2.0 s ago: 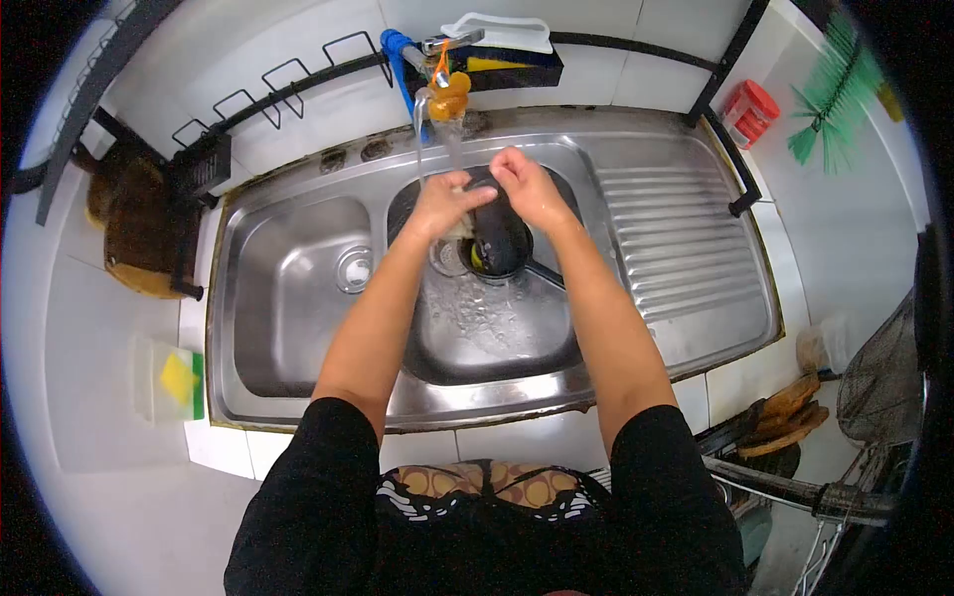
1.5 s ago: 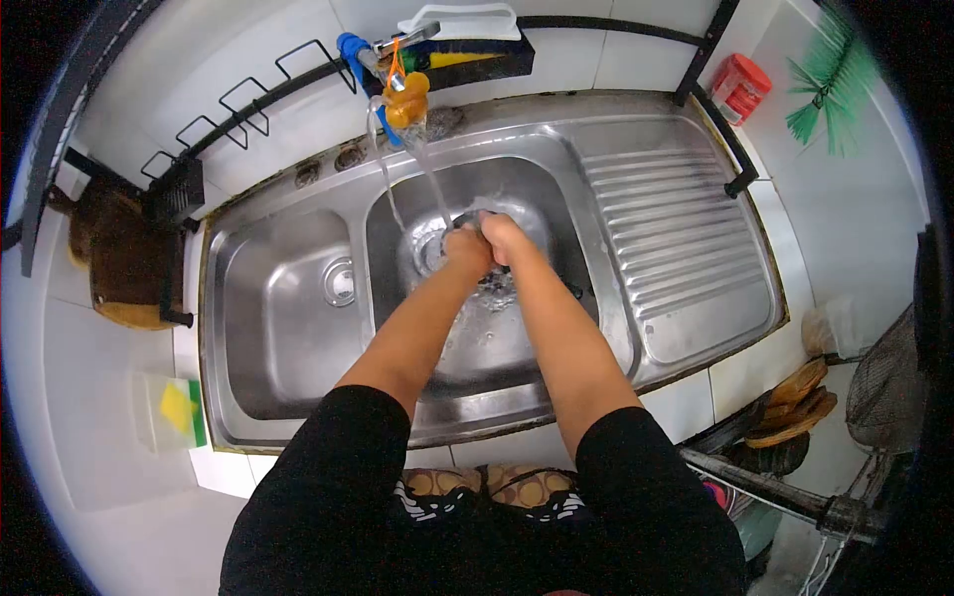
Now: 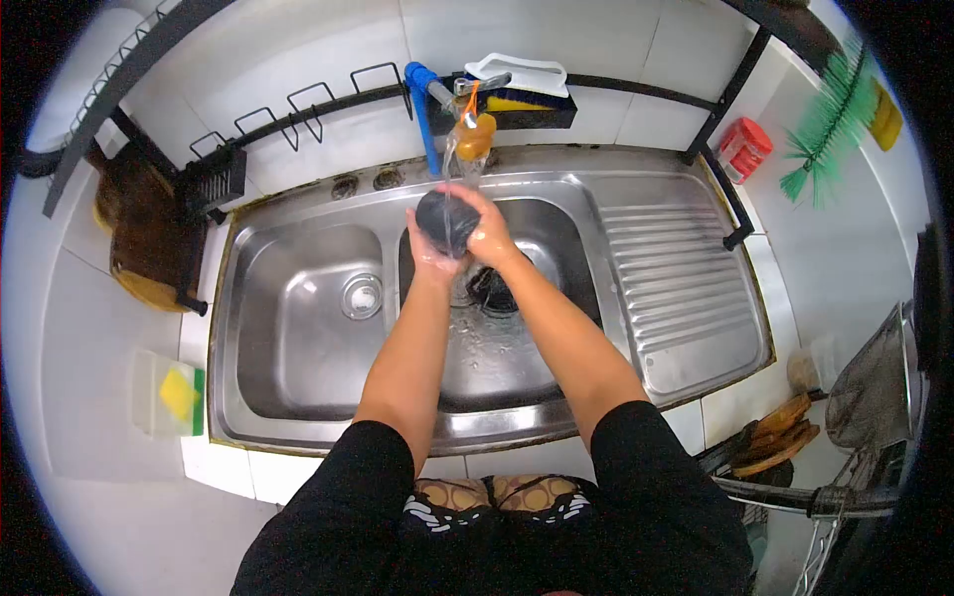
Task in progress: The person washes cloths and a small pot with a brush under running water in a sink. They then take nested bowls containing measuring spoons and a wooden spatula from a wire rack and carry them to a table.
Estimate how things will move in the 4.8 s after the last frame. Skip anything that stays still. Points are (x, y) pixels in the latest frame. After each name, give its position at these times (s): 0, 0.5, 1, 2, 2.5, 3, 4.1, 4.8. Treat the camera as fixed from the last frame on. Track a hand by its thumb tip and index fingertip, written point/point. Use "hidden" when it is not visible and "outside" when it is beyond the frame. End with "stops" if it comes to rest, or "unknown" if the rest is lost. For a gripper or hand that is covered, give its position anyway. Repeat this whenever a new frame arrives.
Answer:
gray and yellow cloth: (446, 221) (495, 235) (475, 213) (519, 306) (499, 323) (478, 341) hidden hidden
beige cloth: hidden hidden hidden (512, 293) hidden hidden (511, 337) (447, 340)
left hand: (414, 209)/(450, 194) (477, 204)/(474, 200) (426, 192)/(445, 185) (520, 304)/(532, 278) (441, 278)/(491, 286) (467, 317)/(517, 328) (524, 323)/(516, 317) (545, 381)/(546, 376)
right hand: (453, 222)/(443, 187) (508, 217)/(493, 215) (505, 199)/(481, 196) (499, 278)/(484, 290) (470, 337)/(467, 331) (456, 332)/(462, 332) (485, 284)/(472, 292) (465, 344)/(471, 343)

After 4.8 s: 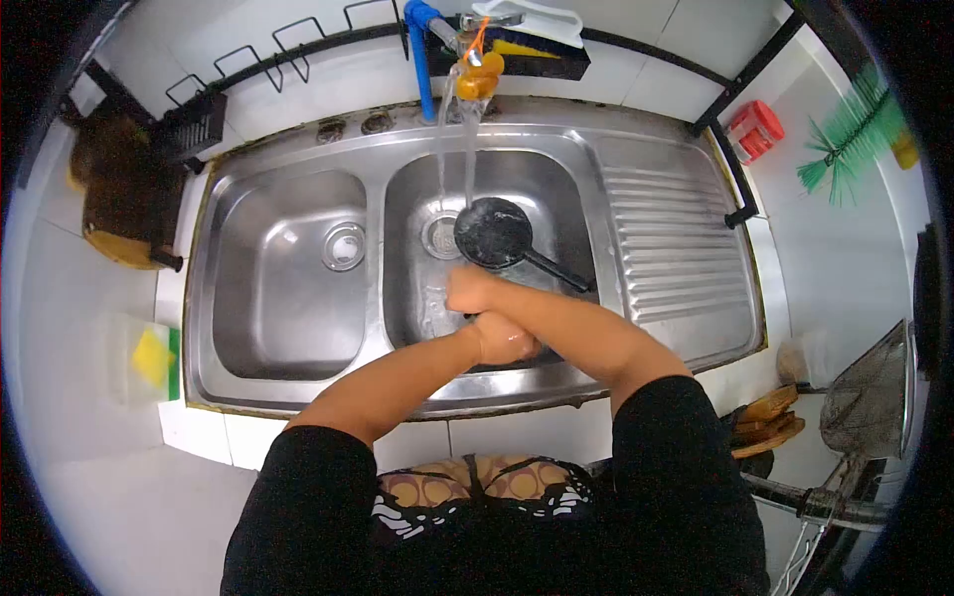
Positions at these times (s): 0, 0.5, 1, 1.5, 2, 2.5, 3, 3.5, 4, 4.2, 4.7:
gray and yellow cloth: hidden hidden (323, 383) (277, 389) (262, 390) (241, 402) (202, 410) (204, 418) (233, 416) (233, 424) (242, 438)
beige cloth: (436, 297) (375, 297) (264, 368) (219, 370) (208, 370) (173, 382) (147, 397) (151, 410) (171, 400) (169, 409) (179, 424)
small black pot with handle: (493, 234) (493, 234) (508, 249) (715, 247) (740, 295) (692, 295) (392, 281) (318, 255) (476, 238) (477, 232) (475, 230)
white scrub brush: (529, 18) (529, 18) (529, 18) (529, 18) (529, 18) (529, 18) (529, 18) (529, 18) (529, 18) (529, 18) (509, 12)
left hand: (536, 345)/(537, 340) (391, 282)/(380, 283) (283, 345)/(274, 356) (239, 350)/(232, 364) (226, 351)/(219, 363) (189, 362)/(189, 372) (154, 377)/(158, 388) (157, 391)/(161, 400) (183, 380)/(182, 396) (181, 386)/(181, 403) (190, 405)/(192, 418)
right hand: (452, 301)/(458, 300) (476, 159)/(470, 165) (511, 281)/(513, 285) (699, 278)/(694, 289) (722, 316)/(721, 324) (704, 343)/(697, 343) (468, 333)/(467, 295) (389, 333)/(387, 305) (513, 289)/(516, 268) (514, 281)/(518, 261) (522, 23)/outside

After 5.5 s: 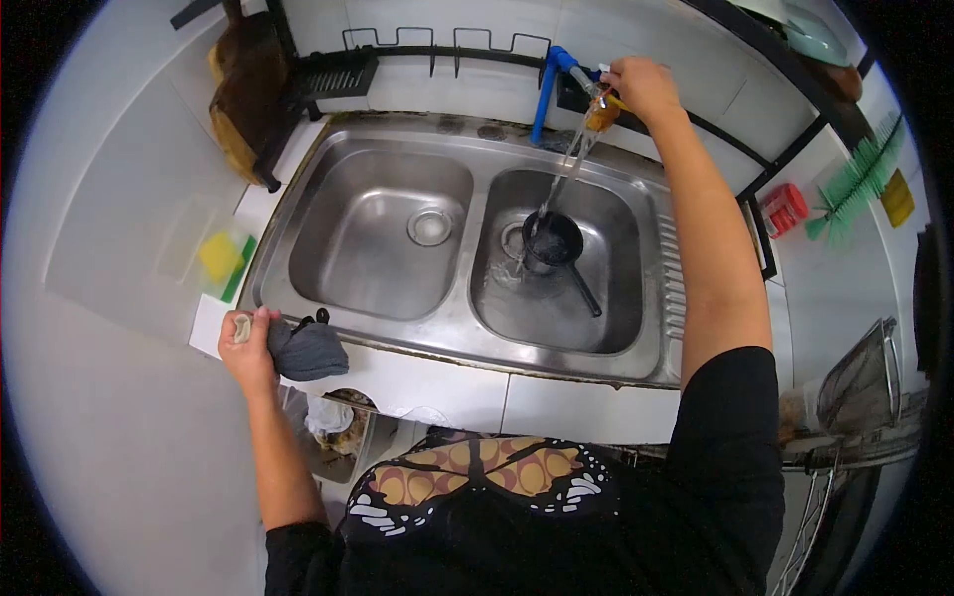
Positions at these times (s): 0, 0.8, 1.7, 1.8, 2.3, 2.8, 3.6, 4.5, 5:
gray and yellow cloth: (307, 349) (239, 429) (329, 517) (337, 526) hidden hidden hidden (308, 530) (245, 479)
beige cloth: (241, 328) (195, 420) (296, 497) (307, 507) hidden hidden hidden hidden (199, 470)
white scrub brush: (614, 77) (628, 77) (607, 79) (606, 78) hidden hidden (655, 86) (645, 94) (645, 94)
left hand: (261, 308)/(257, 317) (204, 409)/(199, 414) (306, 494)/(302, 499) (321, 505)/(315, 507) (365, 553)/(356, 552) (379, 557)/(372, 561) (333, 477)/(324, 480) (291, 512)/(285, 516) (210, 461)/(207, 472)
right hand: (605, 77)/(618, 79) (621, 70)/(628, 63) (603, 77)/(614, 73) (605, 78)/(614, 74) (607, 77)/(614, 70) (617, 80)/(614, 70) (647, 111)/(612, 75) (613, 107)/(600, 77) (587, 89)/(596, 82)

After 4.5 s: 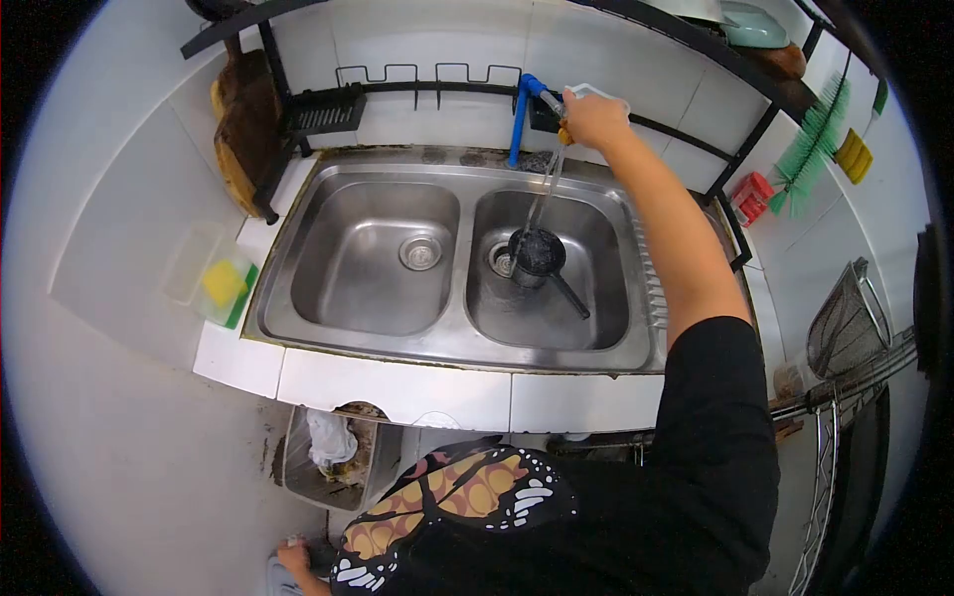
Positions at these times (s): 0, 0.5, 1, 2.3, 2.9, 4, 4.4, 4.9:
gray and yellow cloth: (320, 559) (257, 497) (478, 431) outside outside outside outside hidden
beige cloth: hidden (209, 489) (419, 393) outside outside outside outside hidden
left hand: (301, 541)/(295, 546) (221, 479)/(218, 491) (414, 403)/(431, 386) outside outside outside outside outside
right hand: (579, 122)/(566, 97) (556, 109)/(563, 102) (501, 371)/(443, 384) outside outside outside outside unknown

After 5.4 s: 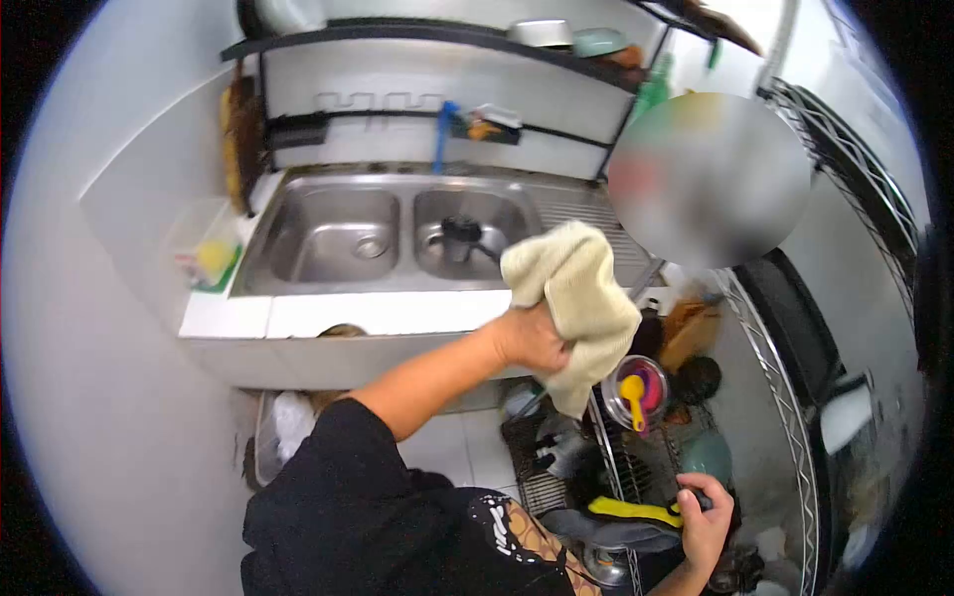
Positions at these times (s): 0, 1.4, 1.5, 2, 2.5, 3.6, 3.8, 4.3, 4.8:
gray and yellow cloth: (619, 523) (562, 401) (558, 403) (533, 430) (534, 427) (615, 311) (606, 215) (466, 163) (418, 103)
beige cloth: (578, 305) (353, 116) (355, 119) hidden hidden (350, 117) stops
left hand: (587, 362)/(610, 311) (354, 96)/(346, 96) (355, 97)/(348, 100) (466, 213)/(473, 199) (431, 298)/(441, 287) (607, 251)/(614, 250) (585, 240)/(592, 222) (486, 159)/(478, 129) (435, 82)/(415, 71)
right hand: (679, 493)/(682, 482) (604, 346)/(606, 355) (598, 346)/(602, 352) (568, 383)/(572, 393) (542, 417)/(570, 395) (647, 304)/(655, 302) (613, 195)/(629, 187) (602, 279)/(603, 270) (635, 364)/(637, 366)

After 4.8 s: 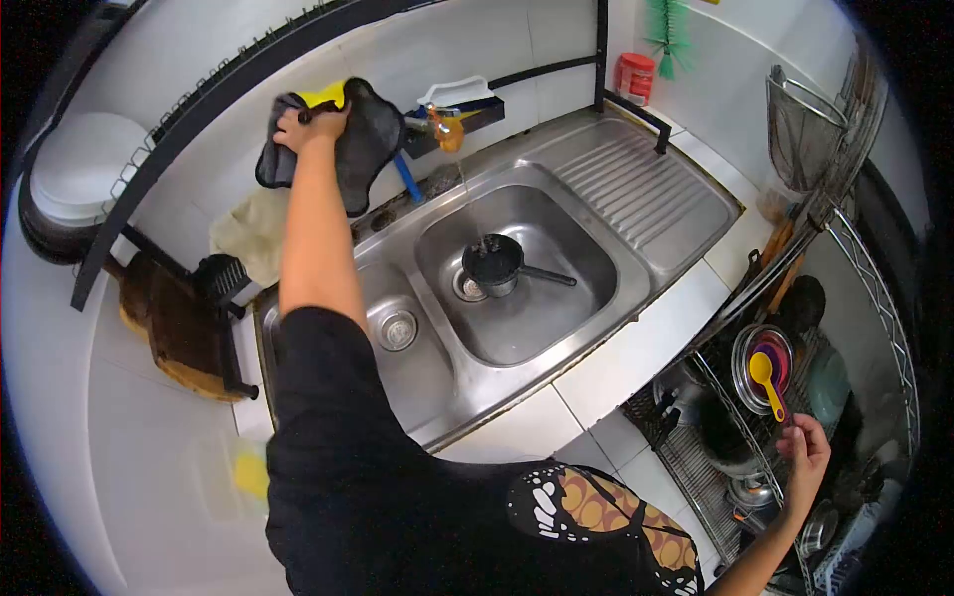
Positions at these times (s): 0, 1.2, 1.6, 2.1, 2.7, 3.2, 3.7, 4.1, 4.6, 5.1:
gray and yellow cloth: (340, 142) (337, 165) (438, 166) stops
small stainless steel bowl: hidden (819, 530) (819, 530) (819, 530) (824, 525) (831, 510) (802, 446) (793, 447) (795, 451) (799, 444)
steel bowl with colorful measuring spoons: (765, 367) (765, 367) (765, 367) (765, 367) (765, 367) (764, 370) (764, 365) (798, 392) (807, 446) (804, 436)
left hand: (343, 103)/(306, 105) (352, 111)/(344, 88) (515, 96)/(523, 71) (787, 331)/(802, 328) (740, 379)/(731, 364) (753, 357)/(751, 337) (754, 347)/(750, 336) (798, 373)/(798, 357) (810, 433)/(808, 416) (797, 430)/(796, 408)
right hand: (797, 427)/(795, 419) (775, 490)/(776, 480) (773, 502)/(776, 492) (808, 498)/(827, 471) (807, 546)/(818, 525) (827, 527)/(839, 505) (816, 466)/(818, 459) (810, 464)/(812, 458) (819, 462)/(818, 460) (820, 455)/(821, 447)

